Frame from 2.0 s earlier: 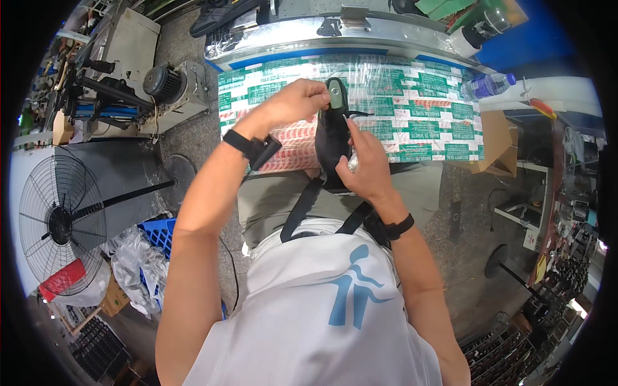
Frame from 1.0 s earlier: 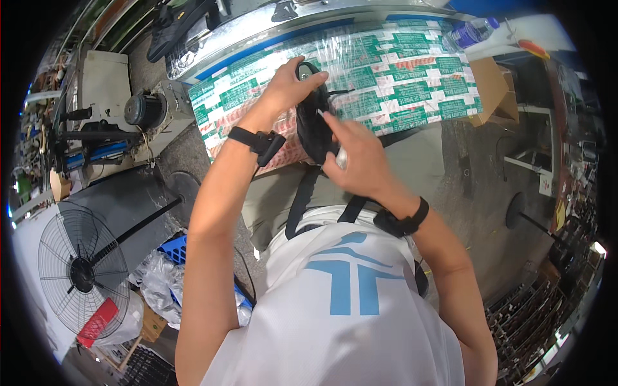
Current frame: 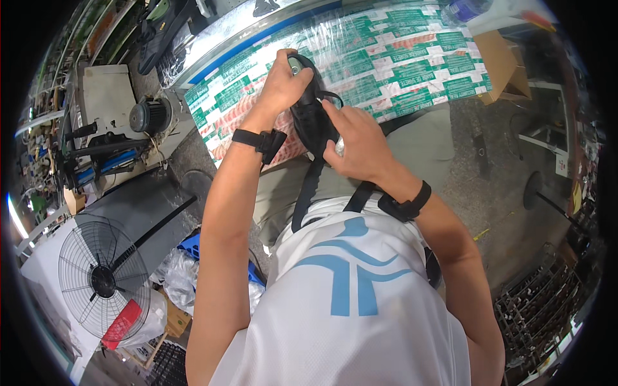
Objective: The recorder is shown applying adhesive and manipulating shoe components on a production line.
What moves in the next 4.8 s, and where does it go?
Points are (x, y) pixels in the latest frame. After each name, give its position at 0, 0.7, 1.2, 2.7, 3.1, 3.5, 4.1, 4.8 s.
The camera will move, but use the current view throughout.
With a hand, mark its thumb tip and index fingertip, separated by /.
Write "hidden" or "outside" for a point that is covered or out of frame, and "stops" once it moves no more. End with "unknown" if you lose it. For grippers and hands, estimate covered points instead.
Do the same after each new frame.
black lace-up shoe on green last: (312, 111) (314, 109) (309, 112) (163, 22) (156, 34) stops
black lace-up shoe on green last: hidden hidden hidden outside outside outside (299, 92) (296, 99)
small white-handled hook tool: (338, 143) (326, 152) (314, 164) (378, 90) (380, 97) (378, 100) (378, 88) (314, 129)
left hand: (310, 71)/(293, 55) (316, 73)/(297, 57) (312, 72)/(298, 55) (160, 46)/(145, 30) outside outside (309, 112)/(281, 95) (270, 59)/(258, 44)
right hand: (332, 144)/(328, 104) (322, 152)/(308, 111) (310, 164)/(306, 122) (375, 91)/(383, 56) (376, 96)/(383, 61) (374, 98)/(379, 63) (373, 88)/(379, 54) (307, 131)/(298, 91)

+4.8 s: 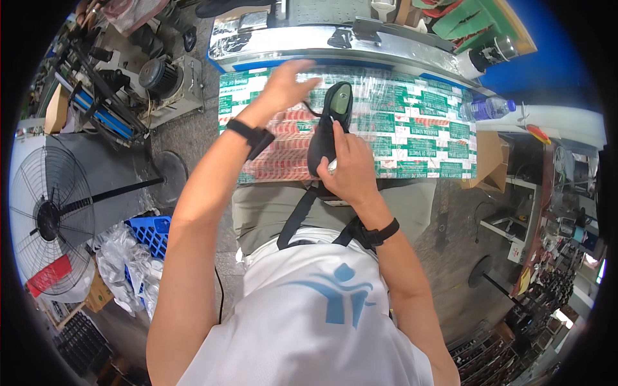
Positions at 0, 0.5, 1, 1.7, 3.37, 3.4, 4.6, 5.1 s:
black lace-up shoe on green last: (329, 130) (332, 130) (327, 132) (327, 132) (333, 132) (332, 132) outside outside
pair of brown and white sneakers: (394, 8) (394, 8) (394, 8) (394, 8) (394, 8) (394, 8) (394, 8) outside
small white-handled hook tool: (333, 162) (292, 187) (353, 183) (325, 169) (382, 159) (383, 156) (383, 140) (379, 139)
left hand: (316, 84)/(311, 65) (347, 106)/(354, 81) (348, 102)/(343, 81) (351, 100)/(339, 80) (347, 138)/(321, 97) (342, 137)/(316, 101) (251, 6)/outside (335, 14)/outside
right hand: (325, 162)/(335, 124) (291, 182)/(293, 146) (348, 185)/(357, 148) (320, 168)/(329, 131) (372, 158)/(392, 132) (375, 154)/(394, 128) (380, 137)/(399, 112) (376, 136)/(395, 111)

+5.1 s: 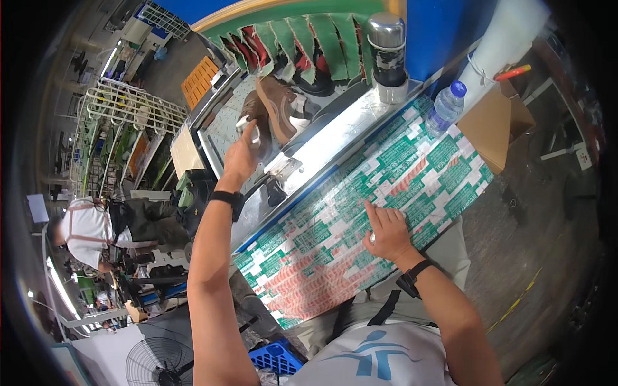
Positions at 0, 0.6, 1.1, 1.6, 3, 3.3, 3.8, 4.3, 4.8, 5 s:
pair of brown and white sneakers: (270, 114) (271, 113) (241, 140) (173, 107) (186, 152) (186, 152) (186, 152) hidden hidden hidden
black lace-up shoe on green last: hidden hidden hidden hidden (278, 95) (271, 98) (242, 195) (323, 270) (322, 277) (332, 264)
small white-handled hook tool: (373, 235) (370, 237) (367, 236) (377, 233) (371, 239) (368, 239) (374, 233) (380, 226) (365, 289) (340, 304)
left hand: (262, 154)/(256, 119) (260, 150)/(282, 120) (259, 173)/(256, 158) (198, 125)/(188, 120) (287, 105)/(275, 86) (284, 111)/(266, 101) (257, 219)/(227, 192) (329, 281)/(303, 269) (298, 267)/(301, 266) (275, 258)/(273, 254)
right hand: (371, 231)/(368, 200) (369, 231)/(366, 202) (368, 231)/(364, 201) (376, 231)/(372, 200) (370, 234)/(366, 205) (368, 233)/(364, 205) (370, 229)/(367, 199) (372, 227)/(369, 197) (359, 295)/(349, 266) (337, 305)/(320, 281)

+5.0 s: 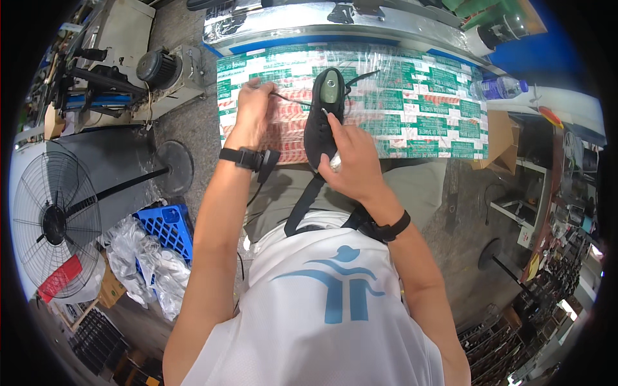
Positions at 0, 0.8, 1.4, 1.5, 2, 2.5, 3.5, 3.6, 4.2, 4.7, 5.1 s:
black lace-up shoe on green last: (324, 121) (328, 121) (322, 126) (325, 128) (326, 123) (325, 126) (323, 122) (321, 128) (299, 116) (297, 116) (255, 16)
small white-handled hook tool: (335, 156) (331, 173) (362, 190) (347, 170) (299, 185) (329, 169) (345, 179) (349, 175) (387, 126) stops
left hand: (272, 79)/(266, 78) (344, 92)/(340, 68) (343, 87)/(335, 69) (346, 88)/(337, 72) (347, 81)/(337, 68) (350, 84)/(340, 74) (341, 80)/(333, 70) (341, 85)/(327, 65) (300, 106)/(286, 101) (296, 106)/(286, 101) (245, 36)/(232, 12)
right hand: (326, 158)/(333, 116) (319, 176)/(319, 138) (352, 195)/(357, 151) (338, 176)/(342, 132) (297, 184)/(295, 148) (322, 167)/(328, 126) (338, 181)/(347, 138) (343, 173)/(353, 132) (383, 123)/(401, 95) stops

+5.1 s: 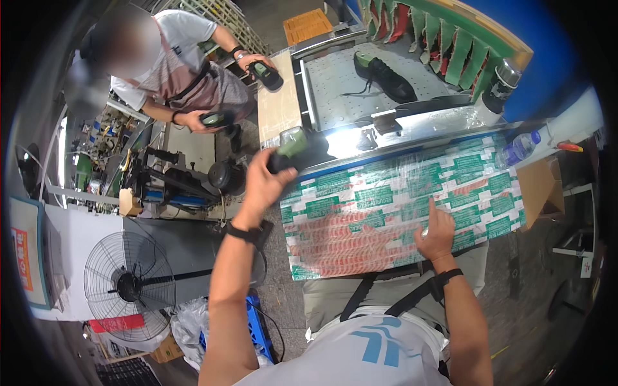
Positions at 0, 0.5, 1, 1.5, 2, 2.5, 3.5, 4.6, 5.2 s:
black lace-up shoe on green last: (299, 151) (269, 117) (269, 117) (269, 117) (269, 117) (269, 117) (269, 117) hidden hidden
black lace-up shoe on green last: (385, 78) (385, 78) (385, 81) (394, 140) (373, 228) (373, 245) (367, 240) stops
small white-handled hook tool: (426, 231) (423, 235) (415, 233) (419, 234) (421, 227) (405, 259) (390, 253) (385, 256) (401, 269)
left hand: (295, 172)/(280, 149) (330, 95)/(316, 73) (359, 66)/(360, 68) (356, 136)/(355, 126) (356, 227)/(349, 226) (355, 199)/(360, 201) (348, 195)/(349, 184) (375, 219)/(372, 175) (376, 221)/(370, 182)
right hand: (422, 228)/(433, 198) (421, 232)/(432, 202) (413, 230)/(423, 202) (416, 230)/(426, 202) (418, 222)/(430, 194) (395, 261)/(404, 230) (381, 260)/(383, 227) (378, 258)/(383, 226) (396, 274)/(400, 243)

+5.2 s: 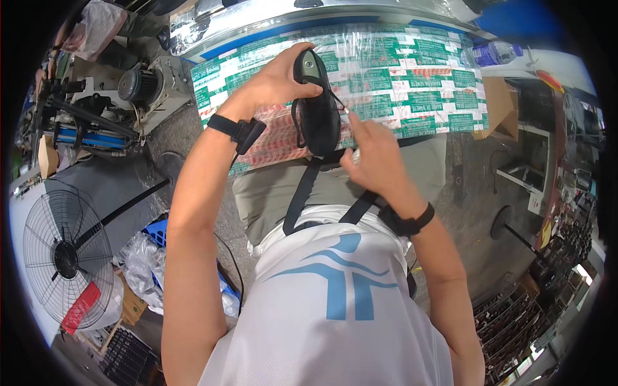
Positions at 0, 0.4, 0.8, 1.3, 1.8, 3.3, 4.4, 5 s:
black lace-up shoe on green last: (317, 106) (315, 106) (316, 103) (315, 101) (320, 102) (317, 106) (316, 102) (299, 103)
small white-handled hook tool: (354, 151) (371, 196) (329, 152) (321, 151) (331, 184) (350, 147) (338, 171) (379, 104)
left hand: (320, 91)/(312, 48) (318, 89)/(315, 43) (325, 94)/(315, 49) (325, 93)/(317, 47) (327, 94)/(317, 49) (320, 92)/(312, 43) (320, 86)/(307, 39) (302, 105)/(280, 81)
right hand: (349, 157)/(352, 117) (361, 201)/(364, 155) (321, 153)/(321, 111) (315, 153)/(316, 113) (321, 186)/(316, 141) (339, 148)/(340, 107) (336, 170)/(340, 125) (374, 101)/(391, 71)

